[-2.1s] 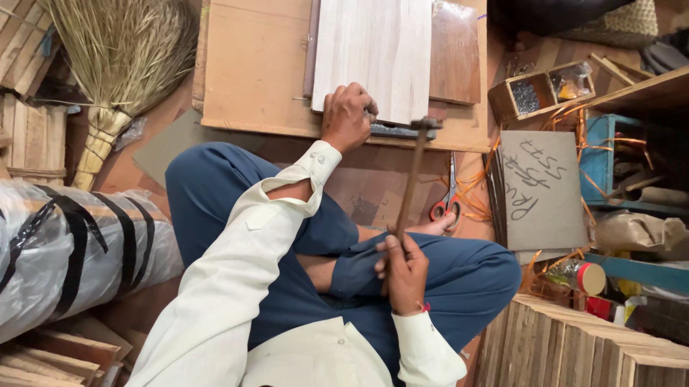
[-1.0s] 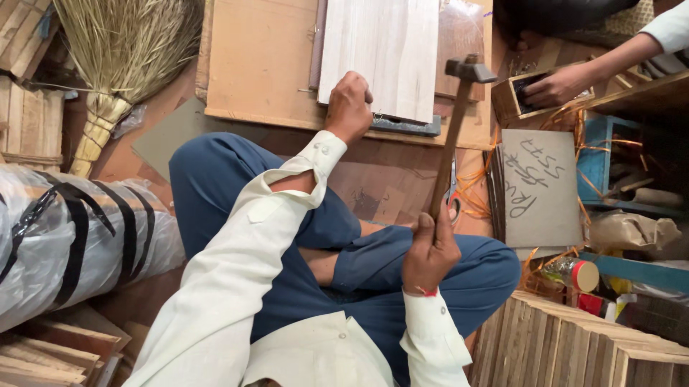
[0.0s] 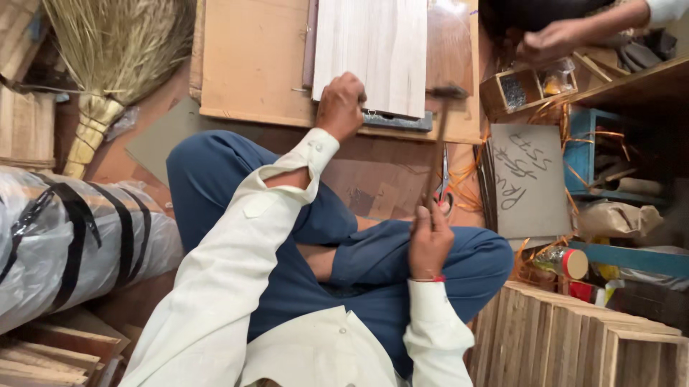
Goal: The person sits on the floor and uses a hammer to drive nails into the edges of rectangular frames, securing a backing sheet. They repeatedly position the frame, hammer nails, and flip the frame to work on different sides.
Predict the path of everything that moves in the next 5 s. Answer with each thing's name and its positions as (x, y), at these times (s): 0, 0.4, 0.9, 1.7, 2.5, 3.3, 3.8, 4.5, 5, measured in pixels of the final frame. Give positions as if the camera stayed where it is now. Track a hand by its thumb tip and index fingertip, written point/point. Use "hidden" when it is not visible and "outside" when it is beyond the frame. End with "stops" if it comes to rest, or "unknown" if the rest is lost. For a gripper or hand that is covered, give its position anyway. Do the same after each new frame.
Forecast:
wooden-handled hammer: (436, 156) (490, 203) (499, 183) (536, 227) (430, 177) (407, 155) (398, 152) (366, 147) (412, 175)
frame with white wood-grain backing: (370, 47) (380, 72) (380, 72) (380, 72) (393, 50) (389, 52) (388, 54) (384, 45) (381, 39)
left hand: (355, 101)/(361, 103) (352, 171)/(356, 169) (364, 191)/(364, 190) (299, 88)/(298, 85) (336, 91)/(337, 89) (347, 104)/(350, 102) (347, 100)/(350, 99) (338, 95)/(346, 90) (340, 97)/(341, 87)
right hand: (422, 210)/(423, 202) (440, 210)/(425, 199) (422, 204)/(407, 193) (418, 199)/(409, 188) (383, 199)/(387, 187) (392, 205)/(396, 193) (401, 206)/(407, 192) (412, 201)/(418, 182) (425, 206)/(420, 199)

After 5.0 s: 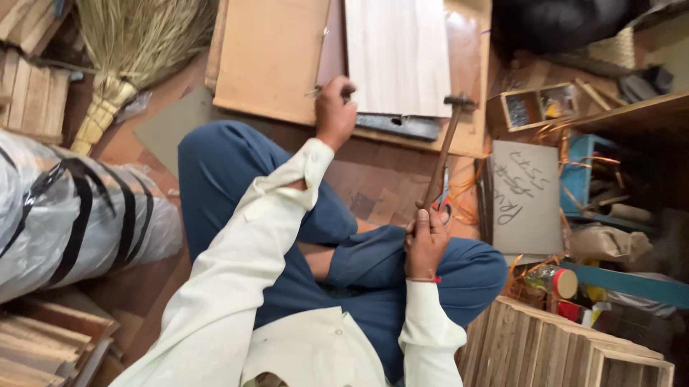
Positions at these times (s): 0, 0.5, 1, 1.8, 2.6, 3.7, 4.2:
wooden-handled hammer: (440, 164) (428, 180) (453, 167) stops
frame with white wood-grain backing: (396, 47) (388, 47) (421, 37) (430, 107) (408, 138) (385, 95) (379, 103)
left hand: (348, 101)/(350, 91) (361, 96)/(346, 91) (361, 92)/(359, 80) (326, 72)/(349, 78) (335, 142)/(340, 133) (333, 106)/(332, 104) (319, 103)/(317, 105)
right hand: (422, 215)/(418, 208) (405, 192)/(399, 189) (431, 185)/(433, 181) (463, 195)/(473, 182) (474, 205)/(498, 196) (416, 183)/(420, 176) (360, 202)/(363, 193)

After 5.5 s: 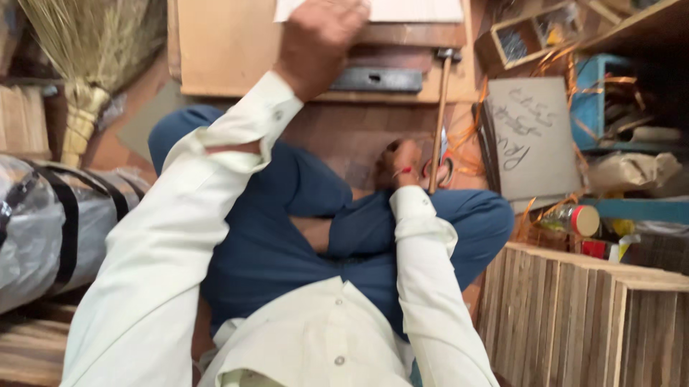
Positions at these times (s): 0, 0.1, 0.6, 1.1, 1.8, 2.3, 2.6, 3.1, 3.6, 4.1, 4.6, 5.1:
wooden-handled hammer: (441, 116) (441, 116) (441, 116) (441, 116) (441, 116) (441, 109) (433, 112) (446, 96) (396, 131) (428, 107) (389, 131) (438, 104)
frame with white wood-grain backing: (382, 6) (368, 35) (373, 48) (366, 42) (357, 43) (360, 31) (362, 37) (366, 32) (369, 34) (369, 30) (371, 27) (373, 39)
left hand: (344, 30)/(360, 14) (360, 58)/(367, 48) (356, 85)/(366, 79) (357, 87)/(360, 77) (360, 140)/(363, 135) (349, 58)/(357, 63) (354, 64)/(358, 68) (362, 70)/(367, 73) (368, 72)/(371, 74) (355, 71)/(359, 72) stops
right hand: (384, 153)/(387, 148) (384, 154)/(386, 150) (369, 154)/(367, 147) (367, 144)/(368, 136) (375, 134)/(368, 140) (422, 142)/(449, 130) (421, 137)/(415, 135) (420, 154)/(423, 147) (401, 183)/(407, 168) (416, 184)/(427, 167) (405, 183)/(410, 168) (413, 187)/(422, 171)

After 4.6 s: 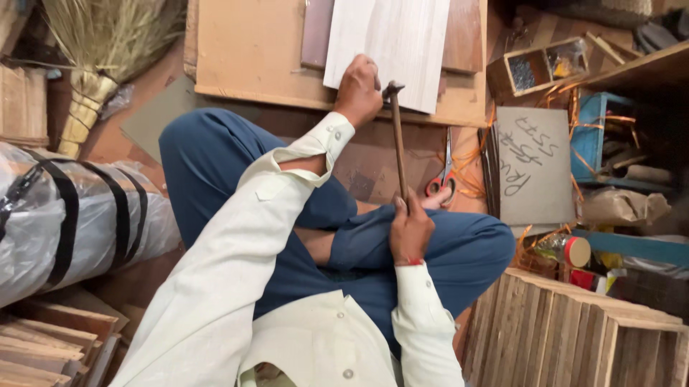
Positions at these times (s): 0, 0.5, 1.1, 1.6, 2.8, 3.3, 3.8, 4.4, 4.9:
wooden-handled hammer: (399, 151) (451, 129) (403, 146) (433, 149) hidden hidden hidden hidden (435, 151)
frame with white wood-grain backing: (386, 43) (387, 54) (386, 32) (385, 29) (400, 70) hidden outside outside hidden
left hand: (369, 88)/(374, 91) (368, 84)/(373, 85) (368, 81)/(374, 84) (340, 75)/(333, 76) (250, 21)/(258, 47) (291, 8)/(290, 2) (292, 15)/(288, 3) (305, 54)/(304, 43) (275, 142)/(251, 136)
right hand: (405, 201)/(412, 186) (414, 205)/(424, 190) (402, 188)/(407, 182) (426, 166)/(422, 164) (504, 92)/(491, 98) outside unknown

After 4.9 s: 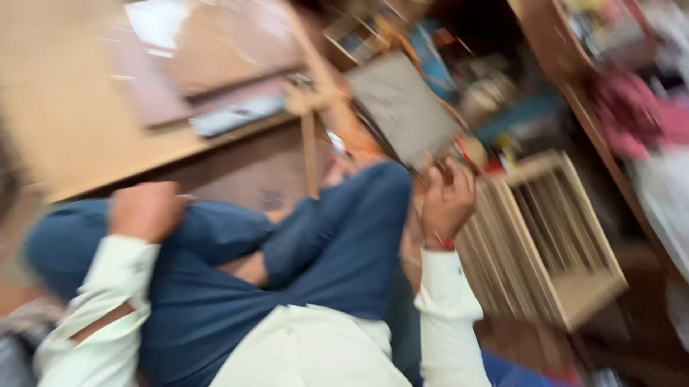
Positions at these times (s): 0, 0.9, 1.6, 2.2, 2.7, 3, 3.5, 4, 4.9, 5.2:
empty rectangular wooden frame: (565, 231) (400, 86) (213, 70) (218, 70) (204, 60) (204, 60) (204, 60) (204, 60) (218, 70) (221, 72)
pinkish backing sheet with handwritten gray reverse: (403, 108) (403, 108) (412, 105) (421, 94) outside (274, 123) (237, 70) (215, 54) (219, 71) (222, 71)
left hand: (191, 200)/(167, 207) (246, 154)/(259, 155) (174, 132)/(171, 134) (191, 132)/(187, 136) (151, 103)/(163, 113) (158, 105)/(187, 103) (172, 117)/(171, 103) (162, 121)/(146, 97) (178, 143)/(165, 123) (186, 141)/(169, 122)
right hand: (437, 171)/(452, 163) (369, 168)/(354, 151) (413, 140)/(418, 144) (437, 135)/(436, 139) (360, 102)/(365, 91) (362, 96)/(364, 80) (352, 112)/(342, 109) (313, 97)/(313, 75) (306, 113)/(306, 99) (307, 111)/(310, 98)

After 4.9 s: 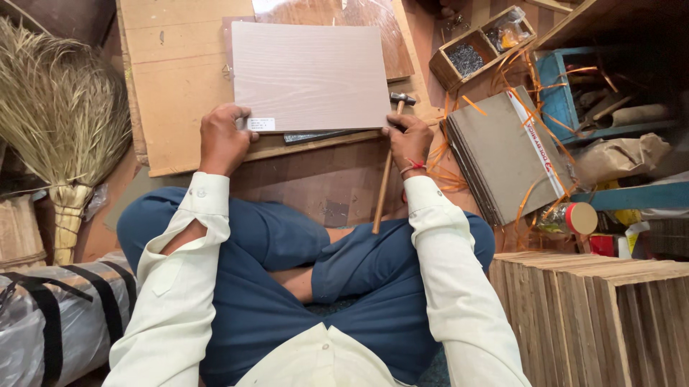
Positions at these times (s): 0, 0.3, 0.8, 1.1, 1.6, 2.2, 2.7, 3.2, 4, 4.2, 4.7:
empty rectangular wooden frame: (310, 80) (313, 80) (318, 129) (318, 129) (318, 129) (318, 129) (306, 78) (304, 77) (288, 74) (292, 89) (293, 104)
pinkish backing sheet with handwritten gray reverse: (310, 76) (315, 75) (322, 65) (297, 65) (324, 102) (312, 58) (307, 75) (305, 73) (290, 70) (297, 84) (299, 99)
left hand: (254, 134)/(247, 113) (262, 133)/(251, 112) (256, 107)/(237, 81) (230, 71)/(229, 65) (249, 47)/(222, 24) (251, 113)/(235, 89) (257, 132)/(245, 109) (251, 131)/(240, 108) (241, 128)/(226, 106) (250, 125)/(231, 105) (335, 184)/(338, 182)
right hand: (386, 129)/(391, 115) (388, 127)/(395, 113) (404, 117)/(411, 104) (379, 142)/(386, 120) (426, 83)/(424, 73) (383, 113)/(396, 96) (382, 132)/(386, 117) (379, 128)/(383, 118) (377, 118)/(373, 111) (386, 118)/(379, 111) (379, 114)/(381, 112)

